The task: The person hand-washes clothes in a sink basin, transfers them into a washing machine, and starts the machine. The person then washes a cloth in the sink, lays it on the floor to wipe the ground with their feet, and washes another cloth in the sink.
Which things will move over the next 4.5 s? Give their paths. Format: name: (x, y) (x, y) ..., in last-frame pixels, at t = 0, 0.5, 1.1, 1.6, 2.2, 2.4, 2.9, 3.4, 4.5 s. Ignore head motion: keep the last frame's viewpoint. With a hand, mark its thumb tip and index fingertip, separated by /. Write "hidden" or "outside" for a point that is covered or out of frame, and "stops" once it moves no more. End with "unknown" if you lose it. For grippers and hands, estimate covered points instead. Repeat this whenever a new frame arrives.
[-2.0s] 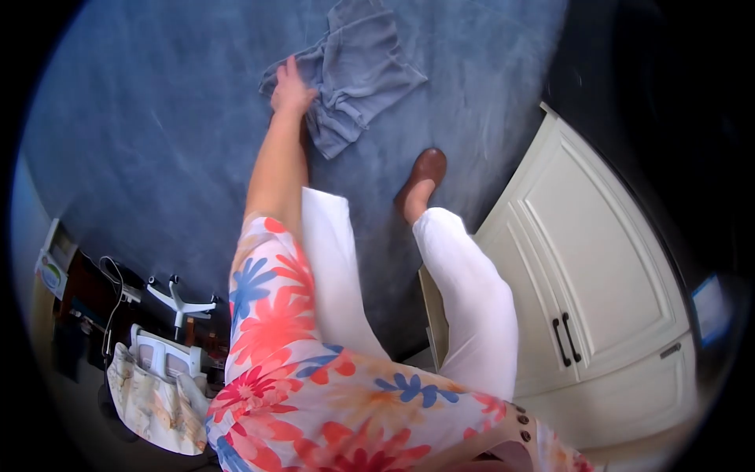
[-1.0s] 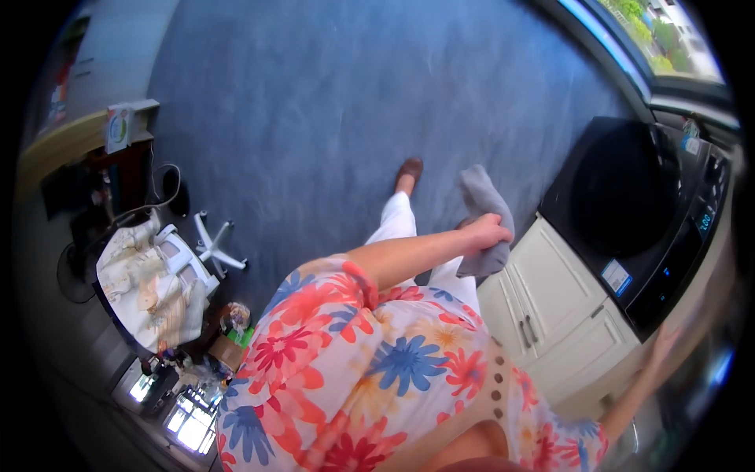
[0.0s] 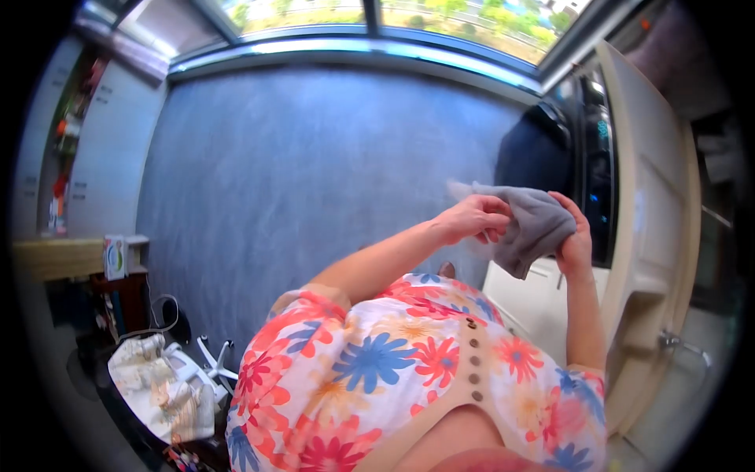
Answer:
grey cloth: (528, 224) (661, 217) (688, 194) (678, 251) (583, 338) (575, 329) (565, 330) (580, 331) (617, 362)
left hand: (508, 221)/(510, 221) (523, 233)/(523, 232) (395, 246)/(394, 239) (426, 230)/(426, 227) (598, 222)/(595, 216) (656, 298)/(655, 295) (581, 309)/(577, 305) (603, 292)/(599, 289) (616, 332)/(611, 340)
right hand: (556, 212)/(550, 193) (706, 220)/(701, 204) (710, 189)/(709, 189) (709, 266)/(706, 260) (581, 356)/(580, 361) (578, 352)/(575, 353) (559, 353)/(556, 353) (576, 362)/(575, 367) (640, 374)/(637, 372)

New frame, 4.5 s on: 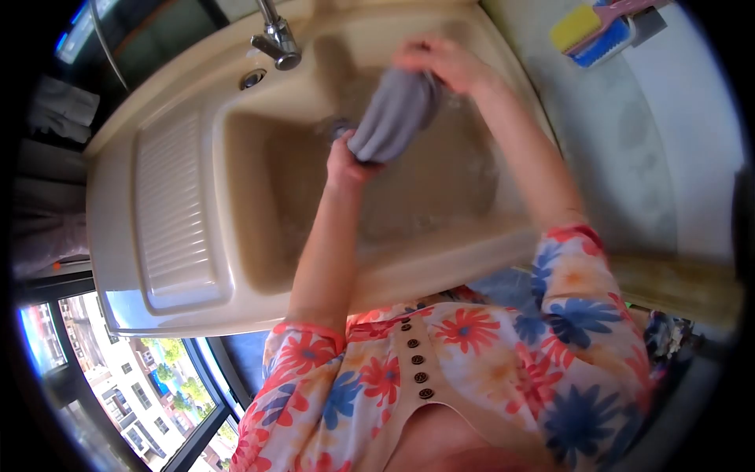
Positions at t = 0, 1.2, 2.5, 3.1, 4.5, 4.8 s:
grey cloth: (395, 114) (380, 148) (422, 109) (427, 132) (424, 179) (410, 184)
left hand: (354, 127)/(369, 121) (338, 108)/(369, 107) (410, 131)/(433, 115) (437, 161)/(426, 142) (493, 213)/(489, 207) (473, 215)/(473, 206)
right hand: (394, 72)/(395, 72) (426, 183)/(398, 172) (436, 73)/(398, 56) (413, 114)/(413, 101) (407, 194)/(399, 189) (395, 196)/(388, 189)

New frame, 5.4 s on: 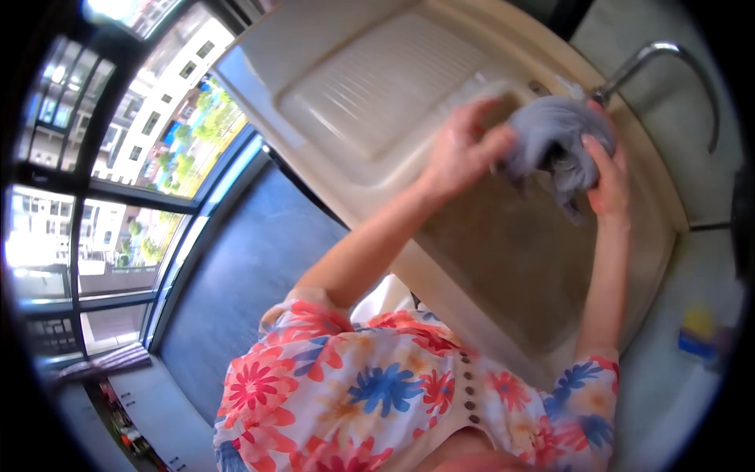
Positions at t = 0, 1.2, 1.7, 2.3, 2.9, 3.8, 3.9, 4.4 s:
grey cloth: (557, 144) (250, 75) (500, 101) (431, 197) (567, 45) (539, 68) stops
small white wipe: (573, 88) (573, 88) (573, 88) (573, 88) (573, 88) (549, 238) (527, 254) (523, 251)
left hand: (516, 145)/(490, 104) (251, 83)/(241, 69) (509, 101)/(511, 84) (455, 210)/(467, 180) (566, 62)/(582, 59) (551, 217)/(555, 217) (532, 243)/(534, 240) (514, 240)/(514, 240)
right hand: (592, 141)/(590, 106) (457, 137)/(449, 130) (519, 255)/(515, 251) (518, 261)/(514, 251) (534, 304)/(542, 286) (544, 266)/(554, 250) (533, 259)/(541, 243) (540, 262)/(531, 265)

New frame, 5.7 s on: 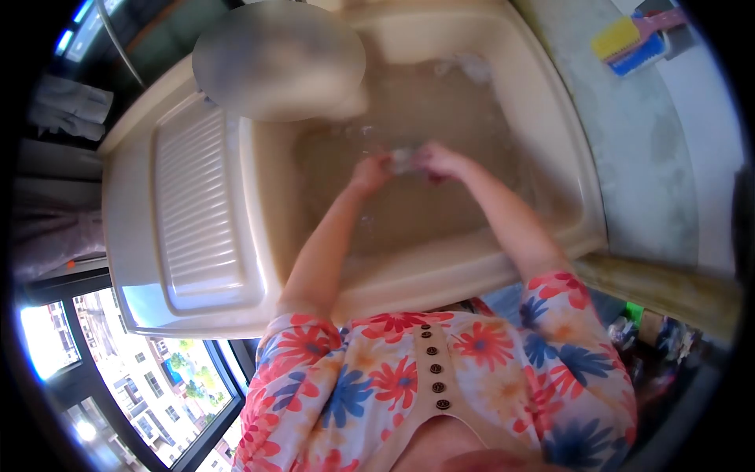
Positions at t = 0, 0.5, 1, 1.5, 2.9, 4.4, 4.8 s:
small white wipe: (403, 160) (411, 151) (411, 141) (407, 169) (431, 139) hidden hidden
left hand: (388, 174)/(388, 163) (402, 170)/(393, 167) (404, 153)/(400, 148) (399, 144)/(414, 144) (432, 157)/(429, 160) (436, 176)/(439, 173) (447, 171)/(445, 171)
right hand: (415, 159)/(418, 164) (420, 143)/(418, 141) (419, 145)/(417, 140) (420, 169)/(414, 162) (435, 149)/(419, 136) (447, 158)/(445, 157) (450, 177)/(451, 174)

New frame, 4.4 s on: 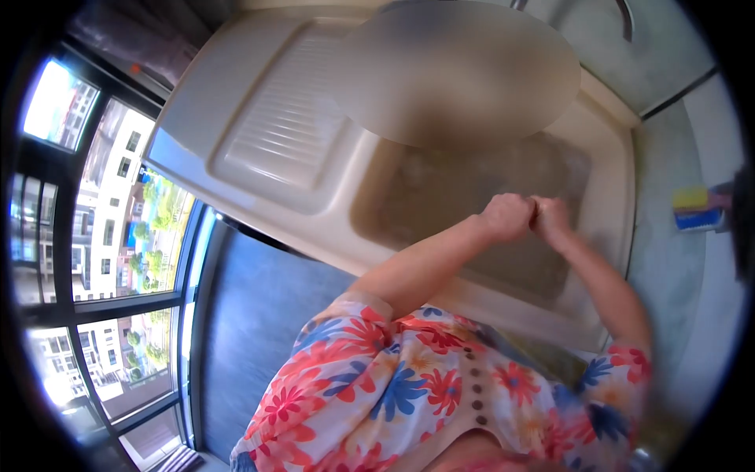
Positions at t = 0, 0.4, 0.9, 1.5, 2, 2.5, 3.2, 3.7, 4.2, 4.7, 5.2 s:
grey cloth: (406, 23) (406, 23) (406, 23) (423, 27) (479, 117) (507, 108) (422, 60) (282, 42) stops
small white wipe: hidden hidden (391, 86) (374, 83) (374, 83) (374, 83) (374, 83) (374, 83) (396, 66) (497, 270) (468, 370)
left hand: (519, 219)/(521, 219) (530, 220)/(528, 220) (382, 83)/(361, 101) (429, 18)/(427, 7) (467, 78)/(485, 83) (501, 88)/(513, 88) (414, 48)/(406, 15) (352, 79)/(357, 67) (378, 74)/(379, 74) (471, 271)/(481, 265) (444, 364)/(456, 352)
right hand: (531, 213)/(530, 211) (526, 227)/(527, 226) (506, 233)/(504, 233) (505, 205)/(502, 200) (473, 127)/(485, 93) (526, 86)/(524, 76) (423, 140)/(419, 108) (481, 208)/(478, 200) (493, 230)/(492, 222) (522, 307)/(518, 299) (486, 378)/(485, 377)

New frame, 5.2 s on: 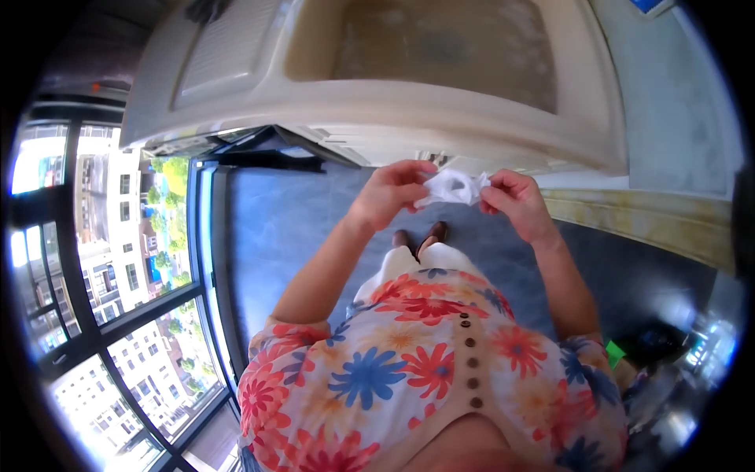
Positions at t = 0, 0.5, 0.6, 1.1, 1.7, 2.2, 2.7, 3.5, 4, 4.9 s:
small white wipe: (454, 186) (348, 250) (357, 262) (264, 104) (322, 98) (255, 79) (401, 387) (405, 439) (397, 421) (391, 419)
left hand: (426, 194)/(435, 176) (342, 249)/(347, 239) (352, 255)/(353, 244) (348, 284)/(348, 276) (339, 294)/(338, 285) (401, 336)/(399, 329) (405, 379)/(399, 371) (407, 443)/(397, 438) (400, 429)/(381, 430) (394, 417)/(388, 416)
right hand: (483, 193)/(482, 195) (380, 253)/(369, 230) (372, 259)/(360, 240) (271, 99)/(271, 87) (331, 93)/(342, 91) (256, 77)/(260, 71) (398, 380)/(400, 373) (395, 428)/(398, 424) (379, 405)/(381, 400) (386, 414)/(377, 408)

